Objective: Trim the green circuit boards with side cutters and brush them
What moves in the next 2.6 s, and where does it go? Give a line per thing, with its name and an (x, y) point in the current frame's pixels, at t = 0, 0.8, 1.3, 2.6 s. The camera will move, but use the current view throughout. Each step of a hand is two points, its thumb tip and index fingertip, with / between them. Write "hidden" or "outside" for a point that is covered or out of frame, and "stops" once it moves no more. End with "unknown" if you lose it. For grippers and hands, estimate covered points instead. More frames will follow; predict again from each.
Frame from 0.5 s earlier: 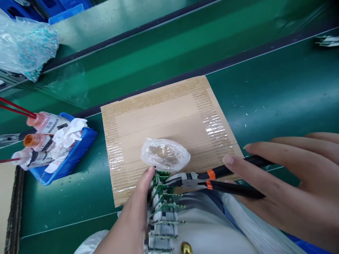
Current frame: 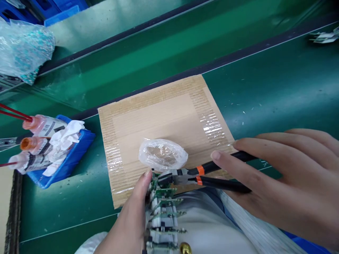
black and orange side cutters: (201, 176) (188, 167) (184, 162) (180, 162)
stack of green circuit boards: (163, 213) (162, 209) (164, 206) (162, 199)
left hand: (164, 181)/(163, 159) (176, 220)/(155, 159) (180, 228)/(157, 157) (171, 234)/(146, 163)
right hand: (222, 173)/(212, 159) (215, 170)/(203, 157) (211, 164)/(198, 149) (206, 163)/(194, 150)

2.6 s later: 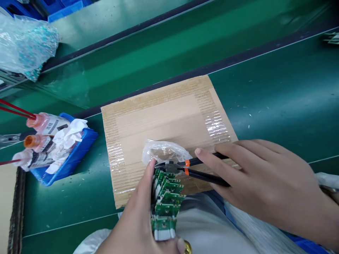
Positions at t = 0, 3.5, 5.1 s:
black and orange side cutters: (188, 168) (309, 151) (309, 151)
stack of green circuit boards: (166, 202) (114, 183) hidden
left hand: (174, 239)/(149, 165) (141, 182)/(96, 154) unknown
right hand: (211, 167)/(200, 154) (106, 205)/(96, 181) (206, 62)/(203, 67)

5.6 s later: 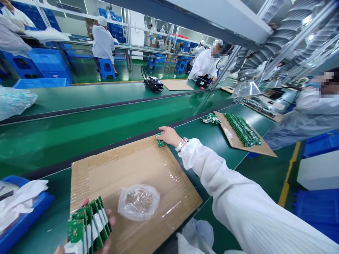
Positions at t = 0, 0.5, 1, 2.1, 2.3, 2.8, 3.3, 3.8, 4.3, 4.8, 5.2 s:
stack of green circuit boards: hidden (85, 238) (94, 229) (90, 220) (90, 220) (84, 227) (89, 224) (92, 224) (94, 226) (109, 225) outside
green circuit board: hidden hidden (99, 250) (128, 208) (126, 208) (130, 214) (152, 148) (149, 146) (150, 147) stops
right hand: (156, 132)/(157, 130) (152, 139)/(152, 136) outside/(81, 241) (131, 192)/(124, 188) (130, 204)/(119, 206) (130, 205)/(131, 205) (141, 145)/(144, 143) (144, 144)/(146, 143) (152, 151)/(147, 145) (131, 207)/(105, 196) (117, 238)/(97, 252)

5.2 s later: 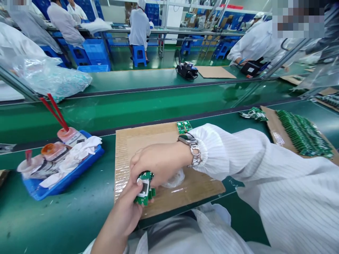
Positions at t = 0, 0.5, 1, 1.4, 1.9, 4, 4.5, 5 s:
stack of green circuit boards: (144, 190) (141, 181) (140, 178) (140, 178) (138, 179) (145, 177) (151, 188) (152, 179)
green circuit board: (146, 179) (162, 126) (172, 126) (172, 124) (173, 127) stops
green circuit board: hidden hidden hidden hidden hidden hidden (148, 187) (138, 165)
left hand: (143, 176)/(146, 168) (137, 173)/(140, 161) (138, 172)/(135, 160) (137, 171)/(134, 160) (136, 172)/(133, 161) (133, 163)/(144, 159) (135, 167)/(151, 167) (132, 165)/(151, 160)
right hand: (150, 182)/(136, 186) (167, 131)/(171, 135) (169, 126)/(172, 125) (172, 125)/(169, 119) (176, 136)/(172, 124) (162, 126)/(159, 124) (154, 179)/(148, 183) (140, 157)/(143, 159)

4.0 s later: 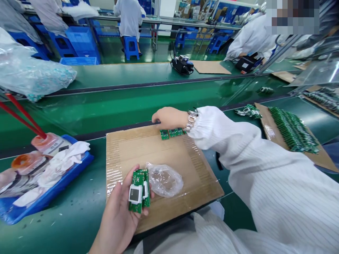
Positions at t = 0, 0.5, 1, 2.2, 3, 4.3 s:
stack of green circuit boards: (139, 190) (147, 205) (147, 194) (145, 188) (147, 191) hidden
green circuit board: hidden (143, 209) (130, 184) (156, 138) (159, 134) (159, 134)
green circuit board: hidden hidden hidden hidden (146, 188) (147, 135)
left hand: (125, 177)/(138, 167) (126, 182)/(146, 177) (123, 179)/(146, 170) (126, 176)/(143, 167) (127, 179)/(143, 166) (124, 178)/(134, 165)
right hand: (157, 128)/(155, 125) (150, 194)/(144, 199) (133, 170)/(137, 171) (159, 138)/(151, 141) (153, 185)/(141, 183) (148, 130)/(145, 132)

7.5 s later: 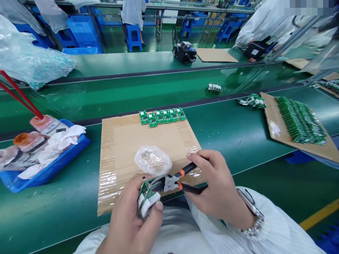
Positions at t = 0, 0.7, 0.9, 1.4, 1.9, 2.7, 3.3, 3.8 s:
black and orange side cutters: (182, 180) (218, 135) (221, 137) (221, 137) (223, 135) (171, 172) (172, 169) (172, 165)
green circuit board: (149, 196) (122, 157) (131, 121) (132, 115) (128, 113) (143, 188) (145, 190) (144, 184)
left hand: (154, 195)/(154, 181) (121, 148)/(126, 145) (132, 121)/(134, 119) (137, 115)/(130, 113) (136, 114)/(135, 116) (138, 179)/(151, 182) (139, 176)/(152, 173) (143, 170)/(152, 174)
right hand: (185, 179)/(187, 157) (217, 144)/(226, 135) (218, 144)/(227, 138) (218, 144)/(227, 139) (220, 142)/(226, 137) (173, 175)/(173, 149) (177, 168)/(176, 152) (176, 165)/(177, 151)

